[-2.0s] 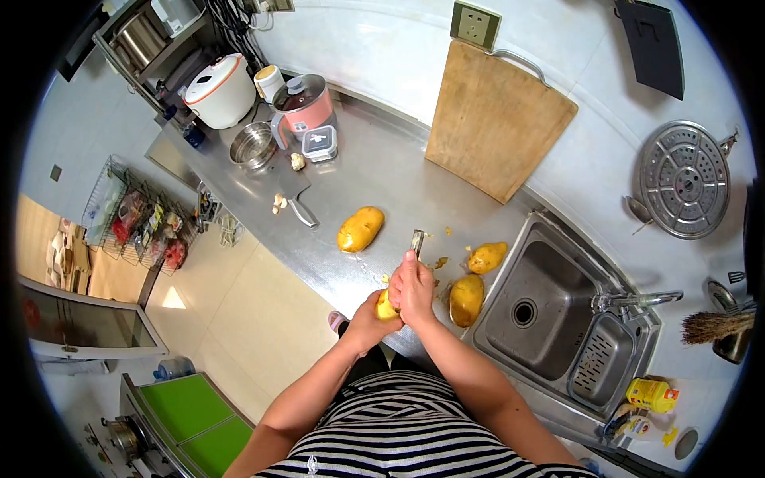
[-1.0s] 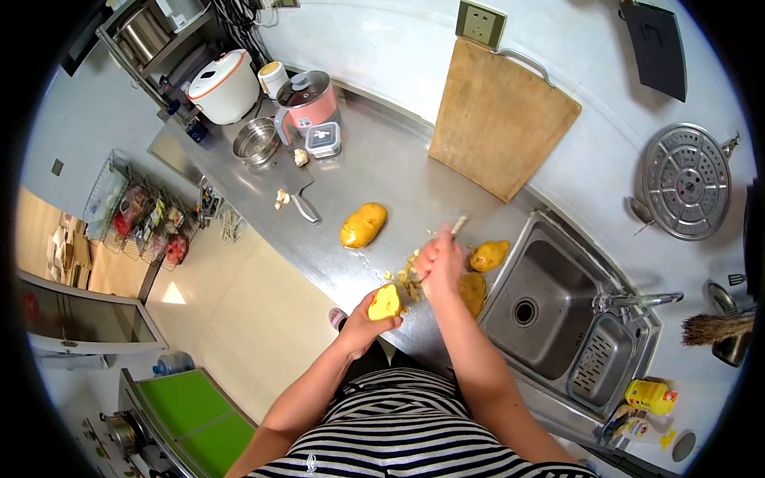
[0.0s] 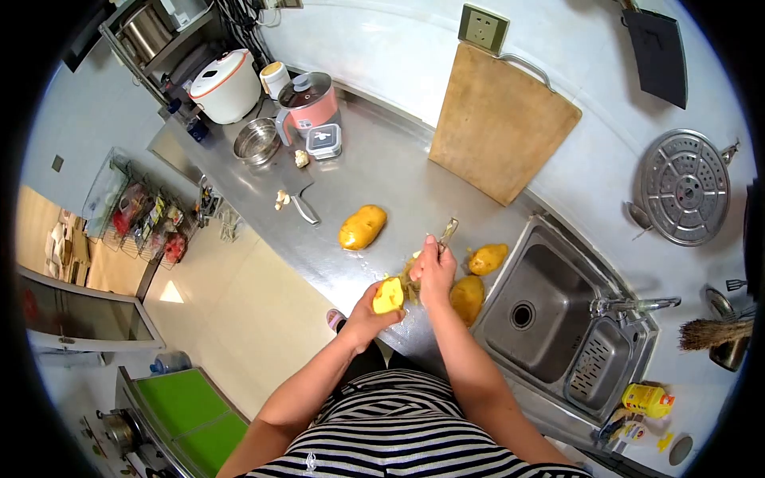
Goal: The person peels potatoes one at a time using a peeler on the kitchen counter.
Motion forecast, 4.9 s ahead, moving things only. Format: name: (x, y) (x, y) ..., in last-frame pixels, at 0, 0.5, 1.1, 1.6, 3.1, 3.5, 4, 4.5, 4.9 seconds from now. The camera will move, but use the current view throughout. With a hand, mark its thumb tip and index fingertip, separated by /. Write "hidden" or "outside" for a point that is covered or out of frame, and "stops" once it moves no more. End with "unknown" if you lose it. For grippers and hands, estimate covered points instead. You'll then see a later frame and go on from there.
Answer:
small peeled potato piece: (388, 296) (381, 291) (381, 300) (372, 291) (378, 291) (376, 284) (370, 288) (371, 287) (375, 284)
metal vegetable peeler: (445, 237) (401, 283) (412, 269) (409, 270) (417, 260) (402, 280) (383, 296) (388, 292) (405, 275)
left hand: (404, 315)/(393, 283) (394, 313)/(383, 279) (393, 322)/(391, 290) (386, 309)/(370, 286) (394, 313)/(382, 277) (389, 308)/(377, 269) (359, 283)/(368, 274) (360, 277)/(375, 280) (366, 277)/(381, 278)
right hand: (430, 239)/(427, 254) (413, 299)/(413, 292) (415, 282)/(418, 276) (413, 286)/(408, 293) (418, 276)/(414, 274) (413, 290)/(413, 294) (396, 305)/(403, 304) (401, 302)/(405, 304) (413, 286)/(416, 288)

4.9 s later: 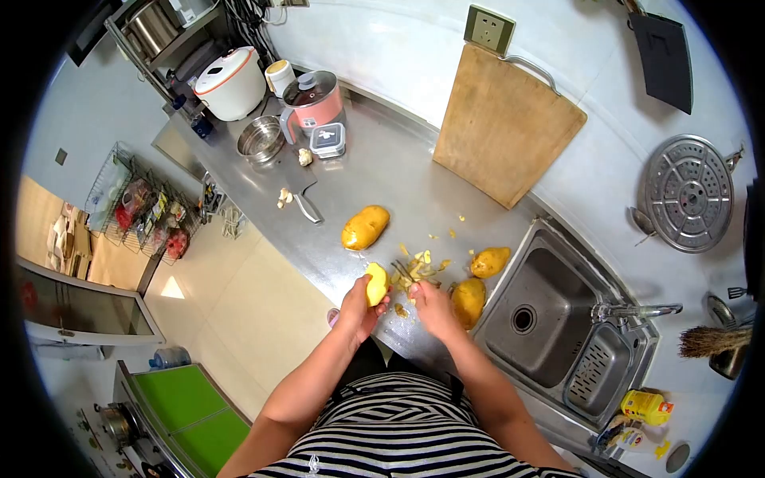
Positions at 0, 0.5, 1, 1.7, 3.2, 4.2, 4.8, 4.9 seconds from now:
small peeled potato piece: (377, 284) (385, 288) (382, 293) (381, 291) (378, 295) (383, 298) (381, 296) (378, 295)
left hand: (367, 277)/(382, 279) (376, 280)/(391, 285) (375, 287)/(393, 290) (370, 275)/(391, 284) (366, 274)/(384, 284) stops

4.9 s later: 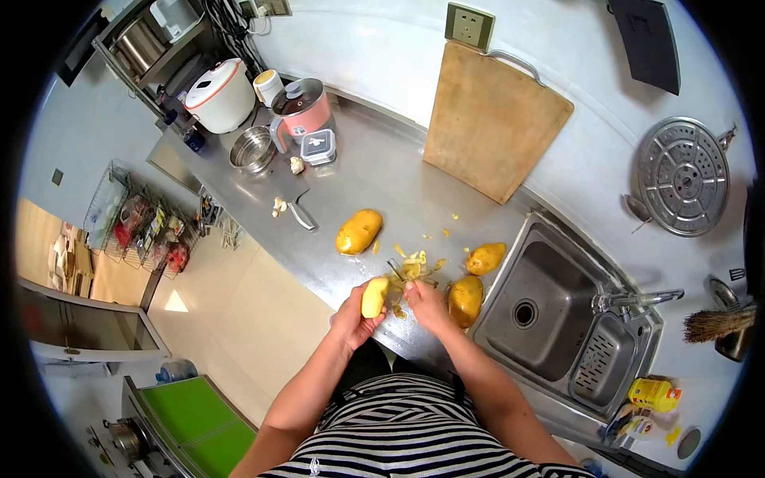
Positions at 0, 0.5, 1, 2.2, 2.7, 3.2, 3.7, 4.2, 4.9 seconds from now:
metal vegetable peeler: (400, 276) (403, 272) (409, 280) (397, 285) (410, 275) (403, 283) (403, 273) (400, 284) (387, 287)
left hand: (365, 283)/(381, 289) (366, 281)/(382, 291) (364, 282)/(387, 291) (388, 306)/(372, 286) (392, 307)/(376, 283) (383, 307)/(371, 282) (402, 314)/(390, 292) (391, 309)/(377, 292) (375, 308)/(367, 286)

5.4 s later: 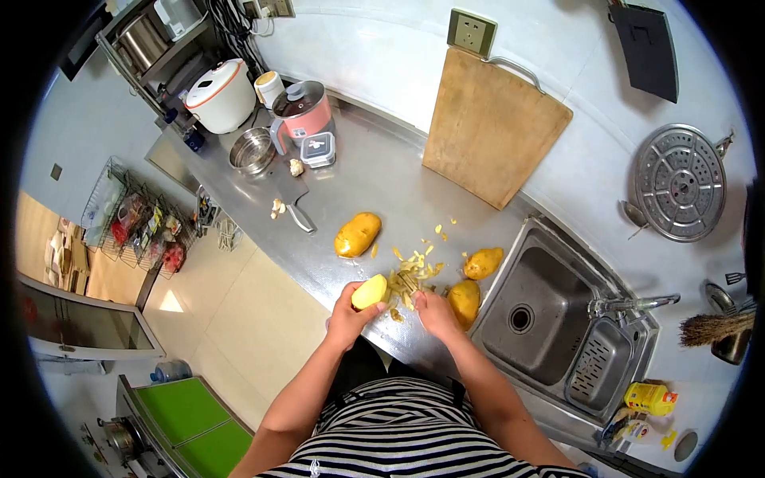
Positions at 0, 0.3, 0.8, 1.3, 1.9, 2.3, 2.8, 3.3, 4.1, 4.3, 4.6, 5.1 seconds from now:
small peeled potato piece: (369, 292) (372, 293) (372, 297) (390, 309) (327, 220) (335, 212) stops
metal vegetable peeler: (410, 288) (393, 285) (402, 285) (405, 282) (425, 284) (427, 285) (423, 289) (422, 267) (389, 304) (385, 304) (377, 291) (385, 275)
large oblong potato: (357, 234) (357, 234) (357, 234) (357, 234) (357, 234) (357, 234) (360, 234) (371, 283) (376, 292) (375, 294) (364, 293) (368, 300)
left hand: (380, 304)/(368, 285) (381, 306)/(371, 285) (382, 310)/(372, 288) (397, 325)/(393, 298) (334, 226)/(318, 214) (338, 217)/(329, 203) (365, 251)/(350, 218) (350, 298)/(376, 280) (359, 278)/(384, 282) (358, 280)/(383, 287) (349, 278)/(376, 287) (350, 286)/(379, 292)
right hand: (417, 292)/(419, 300) (404, 295)/(408, 300) (409, 294)/(413, 299) (404, 294)/(412, 300) (420, 300)/(426, 302) (424, 304)/(430, 305) (420, 308)/(425, 308) (424, 284)/(418, 291) (402, 317)/(409, 313) (400, 311)/(409, 308) (392, 298)/(400, 298) (396, 287)/(400, 286)

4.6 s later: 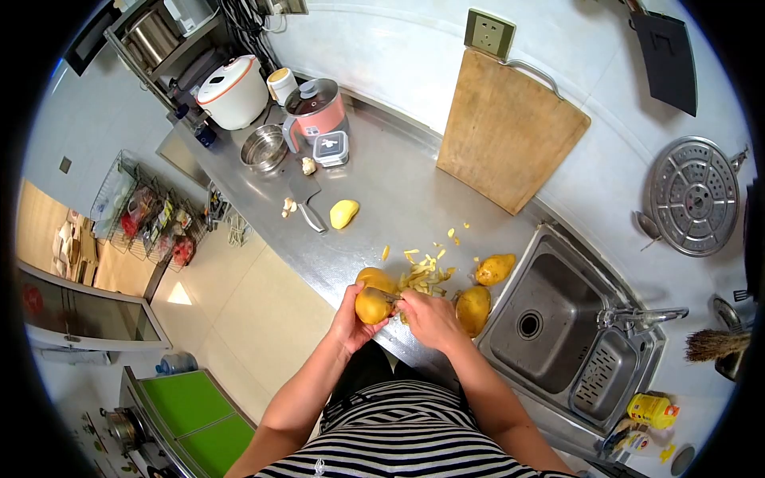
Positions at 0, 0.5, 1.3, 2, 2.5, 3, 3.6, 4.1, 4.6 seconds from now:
metal vegetable peeler: (387, 296) (395, 279) (387, 280) (399, 294) (407, 288) (395, 291) (397, 282) stops
large oblong potato: (374, 296) (378, 304) (370, 309) (369, 309) (372, 317) (380, 313) (375, 309) (367, 307) (378, 297)
left hand: (359, 281)/(387, 291) (360, 290)/(389, 296) (354, 296)/(383, 304) (348, 298)/(384, 303) (352, 316)/(388, 311) (384, 313)/(382, 296) (387, 325)/(371, 295) (381, 320)/(359, 293) (391, 309)/(371, 282)
right hand: (402, 304)/(410, 304) (406, 291)/(411, 291) (402, 288)/(408, 292) (402, 299)/(407, 298) (416, 291)/(418, 297) (409, 302)/(417, 302) (409, 290)/(415, 295) (404, 289)/(406, 292) (402, 298)/(409, 301)

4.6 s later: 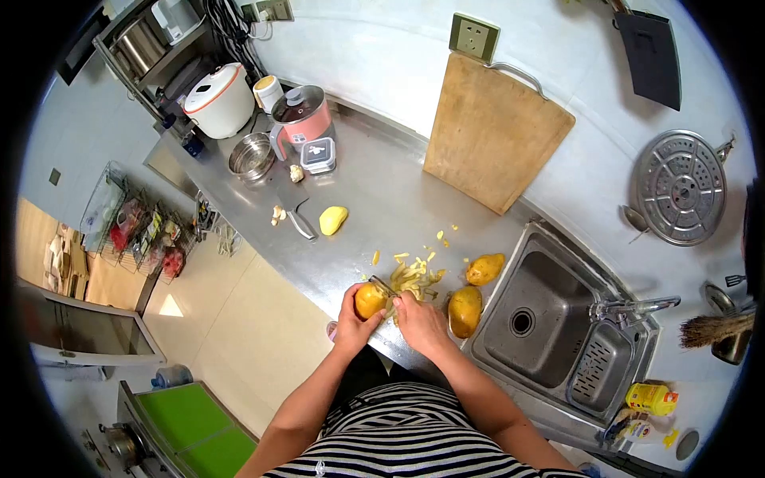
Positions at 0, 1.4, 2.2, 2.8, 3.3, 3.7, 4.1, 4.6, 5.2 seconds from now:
metal vegetable peeler: (386, 288) (398, 285) (406, 280) (404, 276) (400, 276) (394, 286) (397, 290) (379, 306) (387, 280)
large oblong potato: (371, 301) (375, 301) (369, 306) (376, 316) (374, 313) (373, 313) (371, 313) (367, 309) (363, 311)
left hand: (384, 313)/(363, 287) (385, 317)/(363, 291) (376, 315)/(361, 287) (361, 298)/(380, 297) (360, 294)/(385, 299) (356, 293)/(381, 297) (365, 300)/(374, 292) (348, 293)/(377, 298) (343, 296)/(375, 301)
right hand: (395, 302)/(403, 304) (407, 296)/(415, 299) (413, 290)/(419, 293) (413, 287)/(419, 292) (409, 286)/(415, 290) (406, 295)/(411, 298) (408, 294)/(414, 298) (391, 314)/(400, 315) (398, 289)/(399, 295)

